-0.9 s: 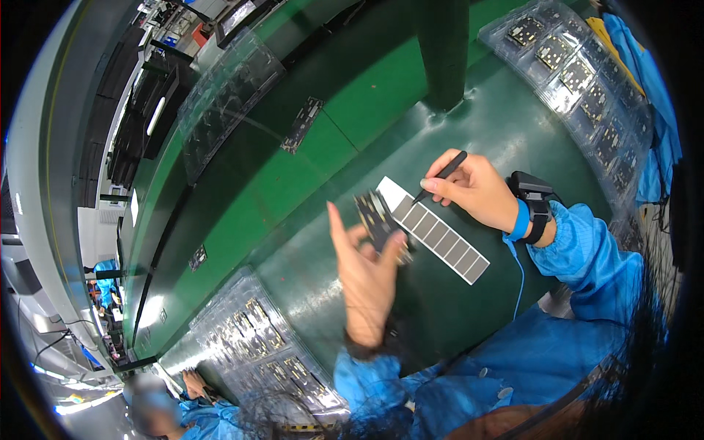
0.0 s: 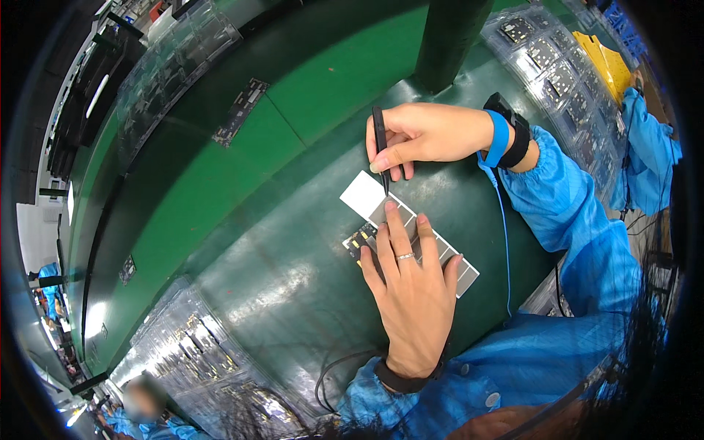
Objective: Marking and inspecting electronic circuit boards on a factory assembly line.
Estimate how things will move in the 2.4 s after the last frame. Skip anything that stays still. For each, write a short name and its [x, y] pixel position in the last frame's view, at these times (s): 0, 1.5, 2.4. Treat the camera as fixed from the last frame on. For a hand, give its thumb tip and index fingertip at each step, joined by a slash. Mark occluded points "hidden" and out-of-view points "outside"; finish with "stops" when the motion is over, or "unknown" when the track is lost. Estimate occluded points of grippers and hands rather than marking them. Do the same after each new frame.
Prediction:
black tweezers: [382, 148] [351, 182] [349, 181]
small gray adhesive pad: [381, 210] [375, 239] [376, 238]
left hand: [454, 258]/[419, 221] [451, 287]/[400, 248] [455, 285]/[396, 247]
right hand: [376, 166]/[377, 163] [342, 206]/[355, 200] [341, 204]/[356, 200]

